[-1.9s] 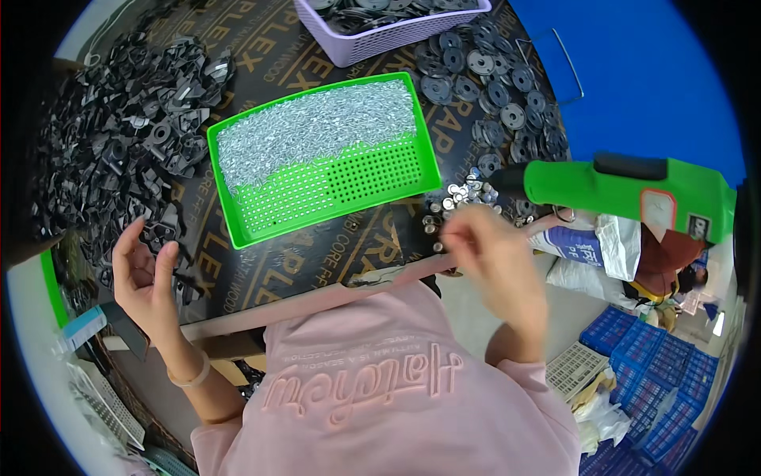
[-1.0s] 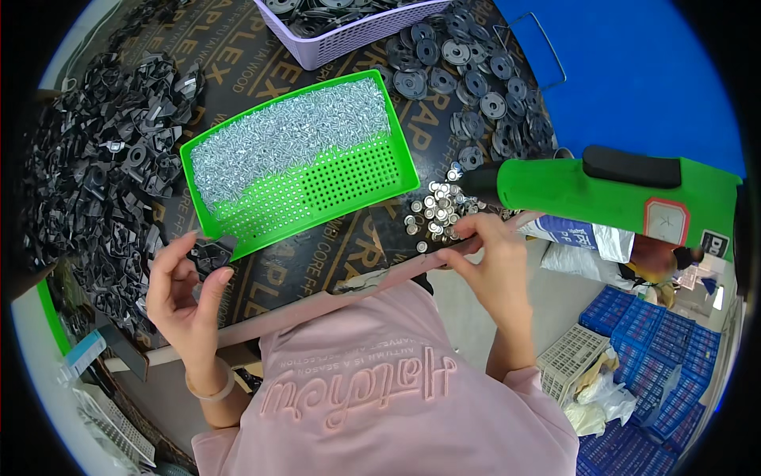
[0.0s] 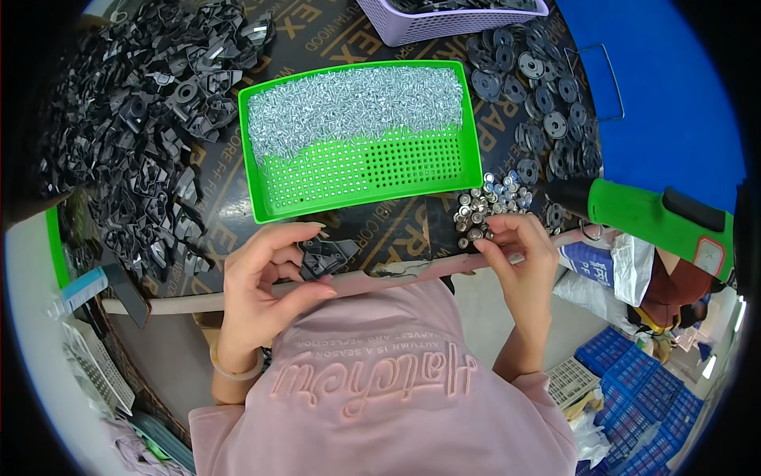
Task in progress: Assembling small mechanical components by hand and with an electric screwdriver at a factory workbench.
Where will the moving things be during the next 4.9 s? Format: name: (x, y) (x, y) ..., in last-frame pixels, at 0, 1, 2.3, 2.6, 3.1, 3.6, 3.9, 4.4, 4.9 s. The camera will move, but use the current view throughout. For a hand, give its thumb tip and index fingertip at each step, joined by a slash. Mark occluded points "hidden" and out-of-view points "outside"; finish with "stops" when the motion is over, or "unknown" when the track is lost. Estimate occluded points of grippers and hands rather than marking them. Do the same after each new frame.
black plastic housing: (326, 256) (360, 251) (377, 257) (381, 257) (379, 260) (366, 253) (365, 249) (373, 248) (378, 256)
small silver metal bushing: hidden (475, 237) (377, 254) (379, 256) (374, 261) (363, 253) (363, 248) (371, 247) hidden
dark round disc with center hole: hidden hidden hidden hidden hidden (509, 117) (507, 122) (555, 196) (399, 255)
left hand: (329, 287)/(311, 228) (349, 280)/(346, 227) (378, 279)/(376, 223) (376, 283)/(378, 225) (363, 286)/(363, 222) (348, 276)/(356, 223) (352, 270)/(356, 219) (362, 275)/(366, 215) (374, 281)/(383, 226)
right hand: (483, 243)/(494, 223) (476, 241)/(487, 225) (390, 259)/(387, 246) (396, 264)/(396, 248) (533, 146)/(543, 124) (506, 132)/(518, 100) (503, 133)/(515, 113) (563, 188)/(569, 176) (400, 246)/(407, 233)

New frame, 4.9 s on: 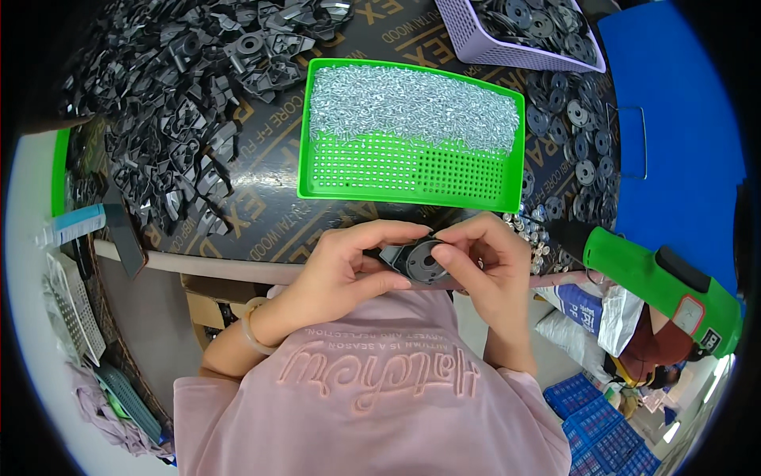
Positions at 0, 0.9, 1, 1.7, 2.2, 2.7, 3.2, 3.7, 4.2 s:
black plastic housing: (402, 257) (399, 260) (392, 260) (319, 229) (311, 226) stops
black plastic housing: hidden hidden hidden hidden (205, 213) (186, 198) (371, 249) (429, 251) (426, 245)
small silver metal bushing: hidden hidden hidden hidden hidden hidden (499, 231) (456, 264) (441, 259)
dark round disc with center hole: (424, 261) (413, 263) (406, 263) (323, 229) (313, 227) stops
left hand: (397, 281)/(420, 229) (395, 285)/(417, 238) (392, 275)/(406, 237) (313, 228)/(317, 210) (225, 201)/(188, 195) (190, 206)/(180, 183) (354, 263)/(371, 207) (416, 276)/(435, 226) (417, 269)/(428, 228)
right hand: (433, 251)/(442, 241) (417, 255)/(429, 239) (409, 255)/(420, 237) (431, 240)/(437, 230) (498, 232)/(505, 225) (495, 231)/(505, 227) (498, 238)/(508, 231) (458, 267)/(464, 252) (442, 263)/(447, 257)

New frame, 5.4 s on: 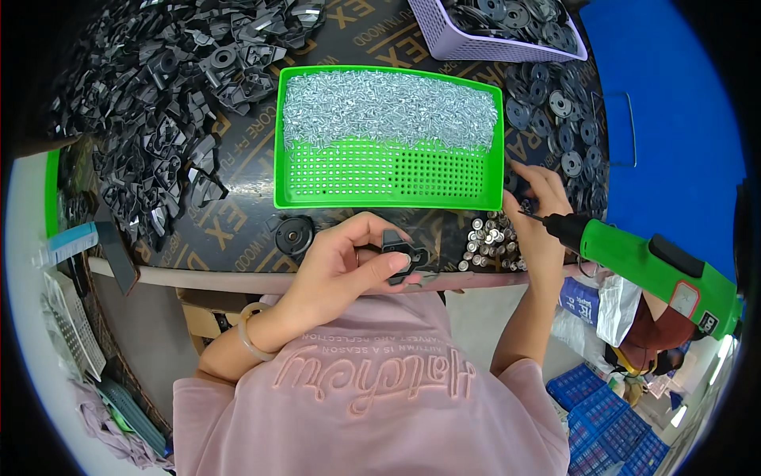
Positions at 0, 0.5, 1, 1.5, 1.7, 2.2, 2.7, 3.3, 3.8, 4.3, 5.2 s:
black plastic housing: (403, 257) (405, 255) (414, 265) (415, 265) (416, 266) (412, 267) (390, 243) (373, 238) stops
black plastic housing: hidden hidden hidden hidden hidden hidden hidden (195, 183) (210, 225) (298, 243) (400, 256)
small silver metal bushing: hidden hidden hidden hidden hidden hidden hidden hidden hidden (502, 246) (411, 257)
dark round disc with center hole: (518, 188) (546, 205) (481, 271) (423, 269) (425, 270) (415, 273) (391, 246) (374, 240) stops
left hand: (401, 262)/(405, 245) (377, 229)/(408, 235) (391, 239)/(415, 245) (392, 241)/(418, 249) (396, 244)/(420, 249) (407, 281)/(418, 249) (221, 190)/(200, 187) (195, 199)/(183, 165) (188, 241)/(186, 155) (289, 278)/(309, 182) (385, 286)/(411, 219)
right hand: (505, 192)/(519, 165) (536, 206)/(548, 198) (470, 302)/(488, 270) (423, 293)/(429, 262) (425, 291)/(430, 262) (418, 289)/(431, 252) (401, 248)/(410, 234) (481, 242)/(487, 234) (495, 243)/(502, 240) (512, 248)/(511, 251) (415, 260)/(426, 251)

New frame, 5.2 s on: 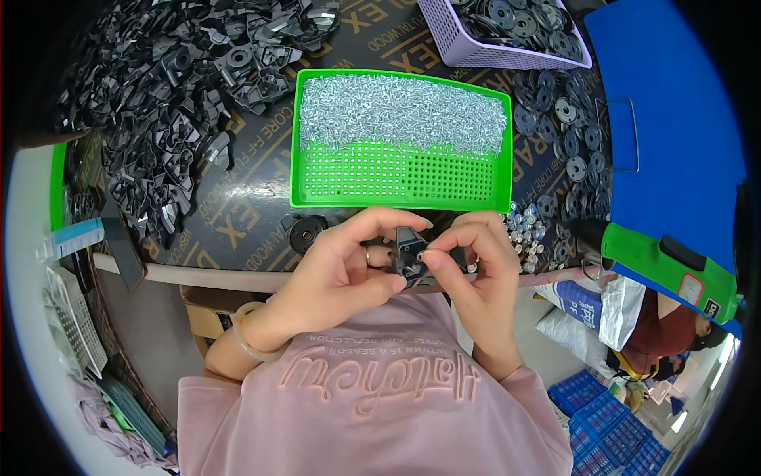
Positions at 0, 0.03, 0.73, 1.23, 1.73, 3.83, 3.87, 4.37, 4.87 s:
black plastic housing: (410, 255) (410, 255) (395, 244) (377, 252) (402, 253) (468, 249) (469, 249) (391, 242) (386, 240)
black plastic housing: hidden hidden hidden hidden hidden hidden hidden (213, 152) (259, 187)
small silver metal bushing: (421, 256) (420, 256) (398, 245) (379, 253) (401, 255) hidden hidden hidden hidden
dark round disc with center hole: hidden hidden hidden (569, 119) (563, 223) (472, 252) (472, 253) (391, 245) (387, 242)
left hand: (396, 284)/(421, 219) (397, 284)/(421, 219) (382, 274)/(401, 203) (362, 282)/(382, 209) (380, 281)/(405, 208) (296, 192)/(291, 167) (266, 167)/(256, 149) (213, 158)/(203, 139) (204, 170)/(201, 164)
right hand: (425, 259)/(435, 249) (425, 258)/(436, 248) (517, 238)/(523, 233) (564, 117)/(568, 99) (573, 235)/(573, 227) (474, 254)/(481, 240) (480, 251)/(486, 238) (402, 245)/(414, 234) (487, 234)/(493, 228)

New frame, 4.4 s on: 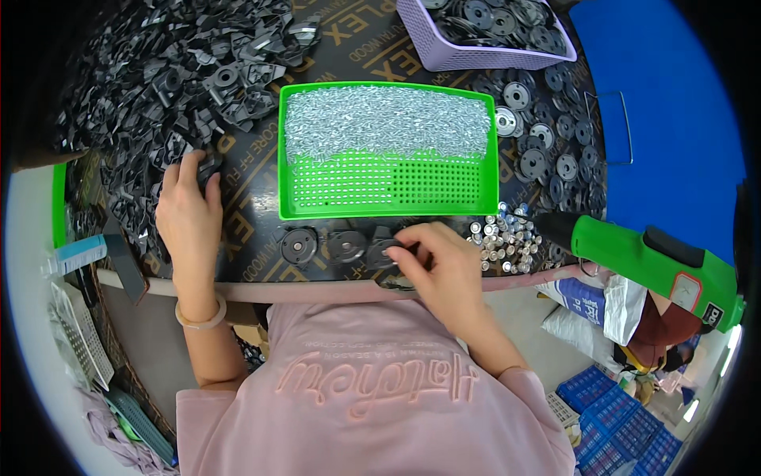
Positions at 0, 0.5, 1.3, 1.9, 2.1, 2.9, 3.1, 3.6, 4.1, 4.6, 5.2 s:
black plastic housing: (209, 168) (253, 201) (264, 201) (251, 196) (250, 210) (383, 262) (390, 264) (400, 266) (396, 251) (388, 246) (388, 249)
small silver metal bushing: hidden hidden hidden (483, 241) (472, 248) (395, 270) (399, 269) (408, 268) (398, 251) (389, 246) (389, 247)
dark round disc with center hole: hidden hidden hidden hidden hidden (530, 164) (530, 164) (530, 164) (536, 164) (541, 192) (483, 247)
left hand: (210, 174)/(199, 156) (200, 185)/(198, 180) (255, 219)/(254, 193) (246, 208)/(241, 176) (247, 241)/(234, 168) (383, 294)/(383, 225) (391, 296)/(395, 225) (403, 301)/(407, 226) (391, 296)/(392, 210) (383, 289)/(376, 200) (384, 287)/(381, 203)
right hand: (394, 252)/(405, 241) (480, 238)/(485, 232) (491, 240)/(500, 237) (481, 246)/(490, 239) (472, 256)/(474, 245) (393, 280)/(404, 265) (400, 277)/(414, 262) (408, 275)/(427, 257) (529, 176)/(544, 145) (526, 189)/(541, 177) (491, 241)/(489, 211)

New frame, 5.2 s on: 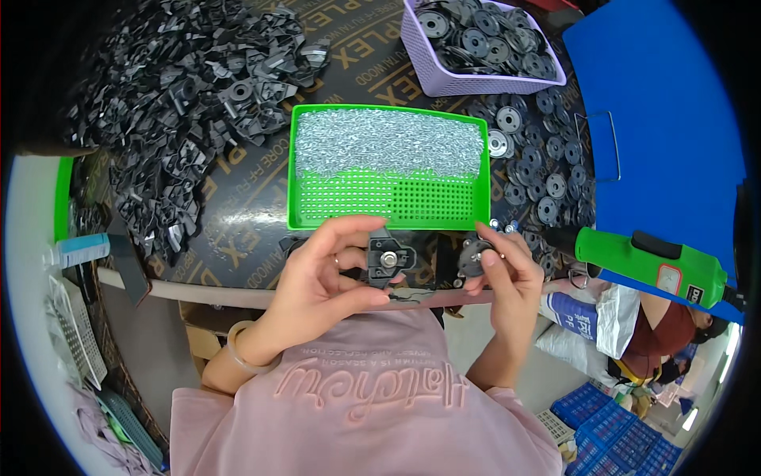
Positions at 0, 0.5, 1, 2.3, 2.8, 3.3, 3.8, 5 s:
black plastic housing: (388, 259) (388, 258) (394, 265) (426, 268) (412, 262) stops
black plastic housing: hidden hidden hidden (212, 168) (204, 183) (200, 200) (246, 223) (336, 255)
small silver metal bushing: hidden hidden hidden hidden hidden hidden (512, 247) (496, 259)
dark round disc with center hole: (474, 257) (396, 260) (395, 265) (428, 272) (414, 265) stops
left hand: (384, 296)/(382, 217) (388, 294)/(390, 221) (389, 299)/(394, 230) (208, 182)/(199, 153) (195, 192)/(191, 176) (222, 206)/(213, 191) (259, 247)/(252, 199) (356, 297)/(351, 214)
right hand: (482, 254)/(481, 227) (412, 247)/(421, 241) (406, 250)/(419, 244) (436, 262)/(444, 252) (435, 261)/(447, 243) (489, 239)/(499, 228) (516, 256)/(518, 248) (495, 266)/(505, 261)

